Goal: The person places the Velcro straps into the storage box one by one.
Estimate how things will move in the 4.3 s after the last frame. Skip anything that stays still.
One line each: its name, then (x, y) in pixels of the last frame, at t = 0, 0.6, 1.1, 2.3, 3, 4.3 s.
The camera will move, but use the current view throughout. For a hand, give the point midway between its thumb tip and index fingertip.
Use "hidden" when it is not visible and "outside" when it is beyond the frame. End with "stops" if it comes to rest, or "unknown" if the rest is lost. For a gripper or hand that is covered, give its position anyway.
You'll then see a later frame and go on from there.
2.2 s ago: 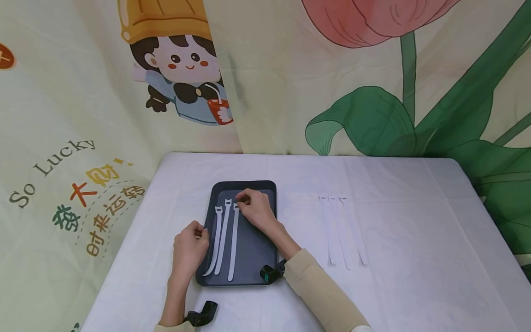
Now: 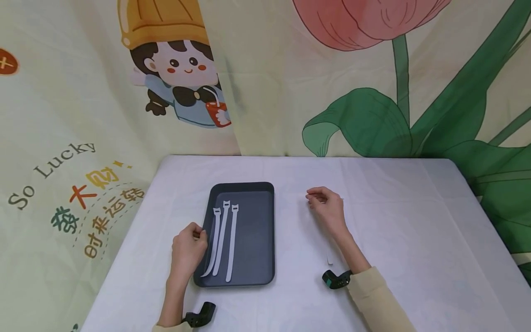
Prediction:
white Velcro strap: (324, 234) (324, 234) (324, 234) (325, 232) (325, 232) (296, 233)
right hand: (294, 195) (310, 190) (310, 188) (307, 196) (304, 191) (284, 191)

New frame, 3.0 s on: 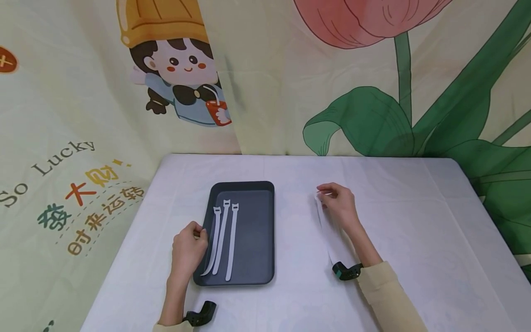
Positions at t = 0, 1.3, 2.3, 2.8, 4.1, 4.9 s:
white Velcro strap: (324, 231) (296, 233) (271, 232) (260, 232) (245, 238) (243, 241)
right hand: (304, 191) (284, 190) (260, 189) (248, 192) (231, 200) (229, 202)

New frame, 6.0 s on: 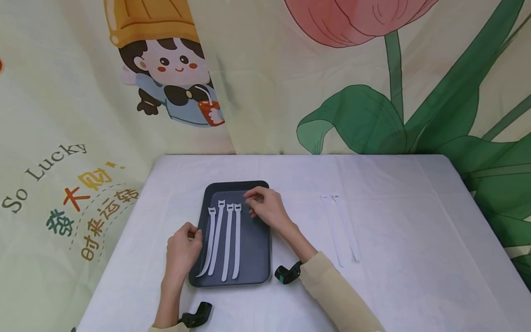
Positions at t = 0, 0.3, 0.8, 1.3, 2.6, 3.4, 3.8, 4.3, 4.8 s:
right hand: (234, 198) (241, 197) (263, 196) (285, 194) (324, 185) (322, 192) (321, 193) (323, 192) (325, 187)

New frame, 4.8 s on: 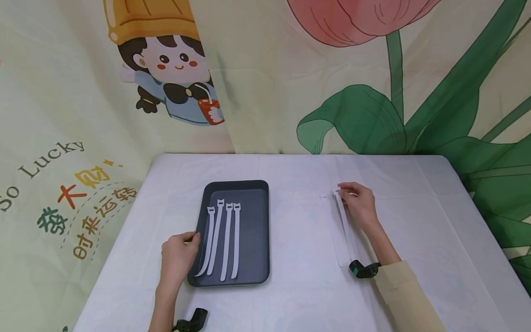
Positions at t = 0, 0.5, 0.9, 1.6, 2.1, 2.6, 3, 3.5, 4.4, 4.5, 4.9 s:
white Velcro strap: (346, 228) (341, 227) (333, 226) (315, 227) (305, 229) (293, 229) (281, 231) (267, 231) (253, 236) (251, 236) (249, 241)
right hand: (324, 188) (322, 185) (315, 185) (299, 185) (289, 186) (276, 187) (265, 187) (252, 189) (237, 195) (236, 197) (234, 202)

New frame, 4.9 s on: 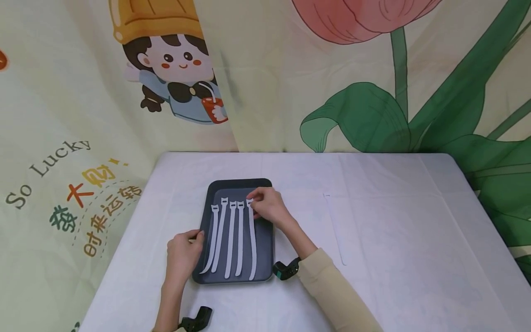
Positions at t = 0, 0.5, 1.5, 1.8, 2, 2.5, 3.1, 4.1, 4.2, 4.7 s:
right hand: (237, 200) (237, 205) (239, 203) (240, 203) (243, 202) (251, 198) (268, 197) (303, 194) (307, 192) (315, 190)

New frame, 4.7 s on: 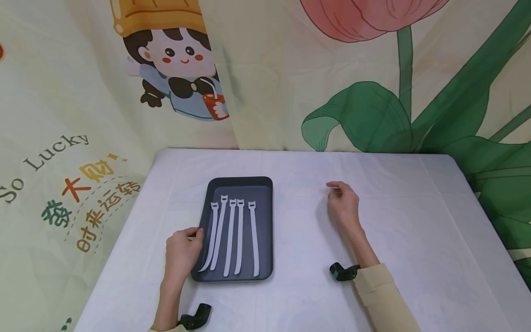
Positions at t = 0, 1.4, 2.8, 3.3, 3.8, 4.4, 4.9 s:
white Velcro strap: hidden (334, 228) (314, 226) (299, 226) (280, 223) (266, 221) (264, 224)
right hand: (315, 189) (314, 192) (294, 186) (282, 183) (265, 179) (252, 179) (248, 184)

